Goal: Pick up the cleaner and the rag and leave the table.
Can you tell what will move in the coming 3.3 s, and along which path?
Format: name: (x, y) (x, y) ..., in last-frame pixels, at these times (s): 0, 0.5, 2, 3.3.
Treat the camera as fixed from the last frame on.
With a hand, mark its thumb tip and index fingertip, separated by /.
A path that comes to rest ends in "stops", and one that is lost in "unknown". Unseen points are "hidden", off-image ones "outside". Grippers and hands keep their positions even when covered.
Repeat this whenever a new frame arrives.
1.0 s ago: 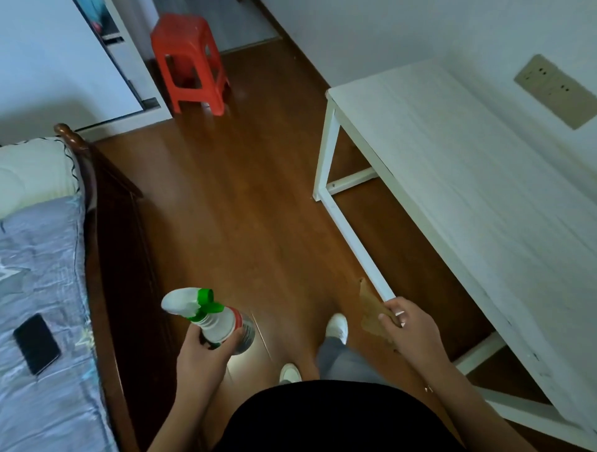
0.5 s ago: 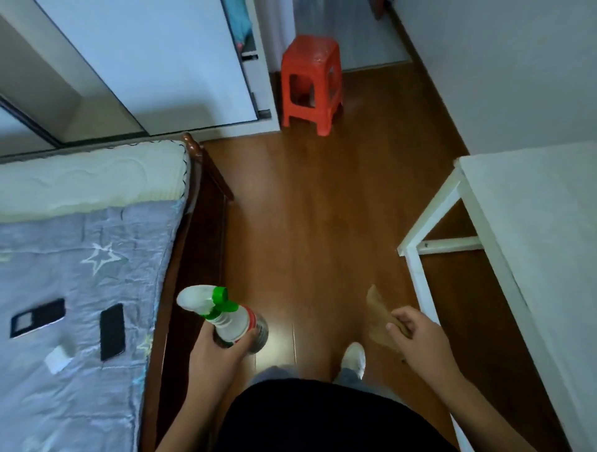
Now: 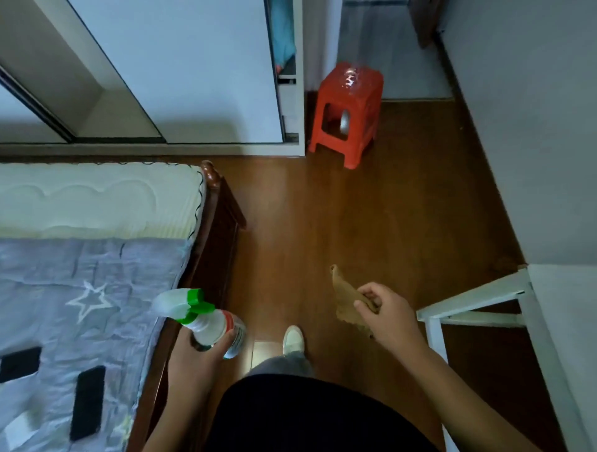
spray bottle with green and white nozzle: (209, 325) (290, 167) (351, 12) (338, 67)
brown rag: (350, 300) (408, 216) (421, 29) (365, 69)
left hand: (235, 333)/(217, 326) (307, 181)/(296, 169) (362, 19)/(352, 16) (347, 68)/(337, 68)
right hand: (356, 300)/(354, 296) (411, 219)/(413, 217) (422, 28)/(422, 28) (366, 69)/(366, 70)

